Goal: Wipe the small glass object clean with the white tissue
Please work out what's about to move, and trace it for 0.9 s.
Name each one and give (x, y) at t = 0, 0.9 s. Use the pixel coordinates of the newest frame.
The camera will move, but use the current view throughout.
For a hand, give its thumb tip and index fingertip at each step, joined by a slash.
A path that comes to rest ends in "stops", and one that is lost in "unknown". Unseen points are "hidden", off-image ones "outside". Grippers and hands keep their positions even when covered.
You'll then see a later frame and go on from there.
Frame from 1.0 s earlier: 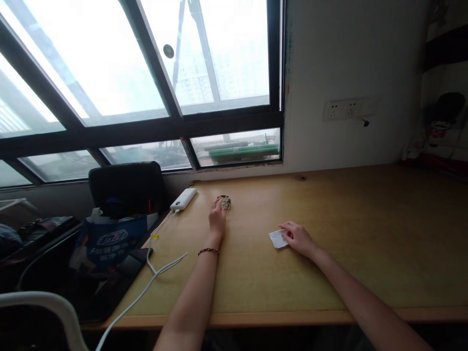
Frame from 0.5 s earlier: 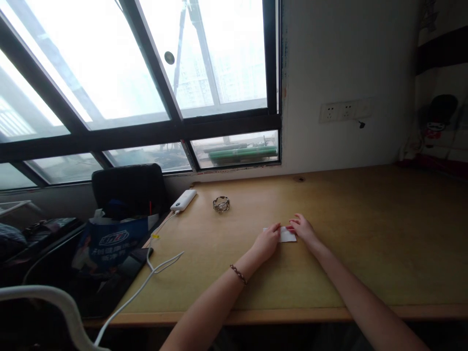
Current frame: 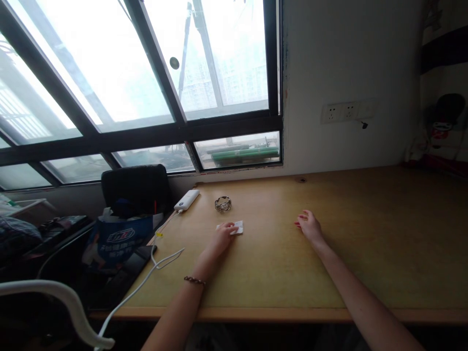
white tissue: (233, 228) (213, 230)
left hand: (232, 233)/(240, 230) (244, 221)/(248, 220)
right hand: (298, 217)/(302, 211) (288, 216)/(284, 223)

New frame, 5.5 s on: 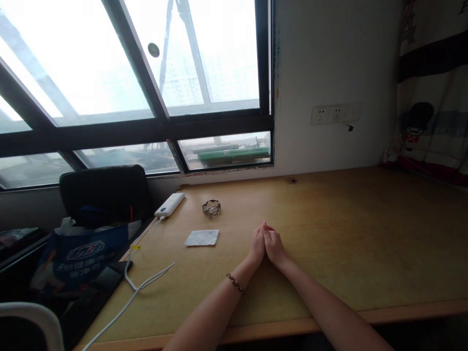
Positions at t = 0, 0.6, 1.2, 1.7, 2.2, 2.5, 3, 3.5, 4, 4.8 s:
white tissue: (203, 238) (203, 238) (203, 238) (203, 238) (210, 231) (281, 227) (296, 227) (272, 223) (268, 219) (262, 224)
right hand: (264, 226)/(255, 235) (265, 226)/(255, 235) (265, 226)/(255, 236) (265, 225)/(260, 235) (262, 230)/(264, 241) (276, 222)/(272, 228) (275, 229)/(275, 226) (275, 218)/(275, 219) (285, 212)/(282, 213) (270, 223)/(272, 225)

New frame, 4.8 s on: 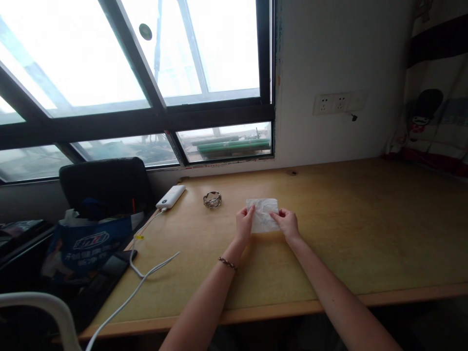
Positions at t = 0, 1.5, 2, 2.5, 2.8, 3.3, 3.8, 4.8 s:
white tissue: (263, 214) (268, 211) (265, 219) (262, 227) (268, 217) (278, 210) (275, 209) (274, 217)
small glass ashtray: (212, 200) (212, 200) (212, 200) (214, 204) (241, 199) (272, 209) (268, 212) (269, 215)
left hand: (255, 207)/(257, 211) (258, 210)/(259, 209) (221, 205)/(219, 197) (219, 209)/(215, 204) (244, 209)/(245, 205) (275, 221)/(264, 202) (276, 221)/(267, 214) (277, 225)/(270, 215)
right hand: (271, 213)/(272, 215) (274, 208)/(271, 206) unknown

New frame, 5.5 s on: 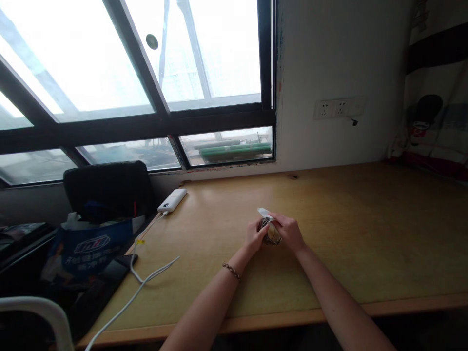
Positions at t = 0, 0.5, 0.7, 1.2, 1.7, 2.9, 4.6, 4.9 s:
white tissue: (265, 214) (280, 209) (281, 206) (279, 213) (274, 216) hidden hidden (283, 214)
small glass ashtray: (271, 231) (273, 218) (275, 220) (275, 219) (276, 224) (275, 218) stops
left hand: (269, 225)/(268, 230) (279, 231)/(272, 217) (275, 226)/(275, 223) (278, 229)/(273, 219) (280, 229)/(275, 221) (279, 228)/(274, 217) (277, 225)/(272, 217) (275, 223)/(272, 216)
right hand: (272, 221)/(266, 215) (279, 213)/(278, 219) (283, 213)/(281, 211) (279, 216)/(276, 217) (284, 217)/(278, 209) unknown

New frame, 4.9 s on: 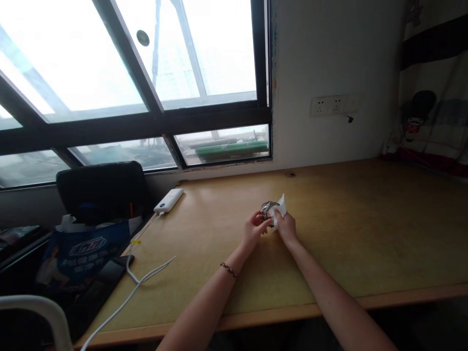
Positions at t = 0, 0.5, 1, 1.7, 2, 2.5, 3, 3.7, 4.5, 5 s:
white tissue: (279, 212) (281, 208) (265, 217) (246, 206) (270, 212) (264, 212) (265, 208) (261, 203) (269, 217) (266, 212)
left hand: (271, 220)/(268, 214) (275, 221)/(278, 222) (264, 219)/(263, 224) (245, 211)/(246, 205) (268, 224)/(276, 219) (274, 229)/(275, 229) (277, 230)/(278, 220) (272, 226)/(272, 217) (276, 223)/(278, 227) (274, 223)/(276, 212)
right hand: (277, 209)/(274, 212) (276, 212)/(271, 215) (269, 217)/(270, 206) (276, 209)/(271, 215) stops

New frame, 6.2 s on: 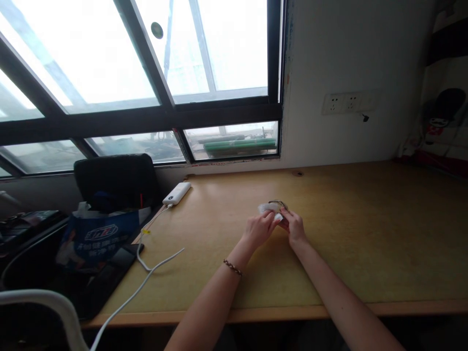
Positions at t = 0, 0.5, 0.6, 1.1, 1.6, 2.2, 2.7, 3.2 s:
white tissue: (269, 211) (273, 211) (272, 212) (264, 201) (269, 218) (260, 209) (258, 202) (265, 213)
left hand: (278, 221)/(277, 217) (282, 223)/(282, 225) (281, 223)/(278, 227) (272, 215)/(275, 204) (266, 207)/(273, 216) (262, 211)/(264, 213) (262, 212)/(265, 205) (264, 209)/(267, 212)
right hand: (282, 210)/(279, 210) (285, 209)/(281, 212) (285, 208)/(282, 210) (287, 207)/(282, 211) (284, 209)/(280, 207) (268, 221)/(273, 214) stops

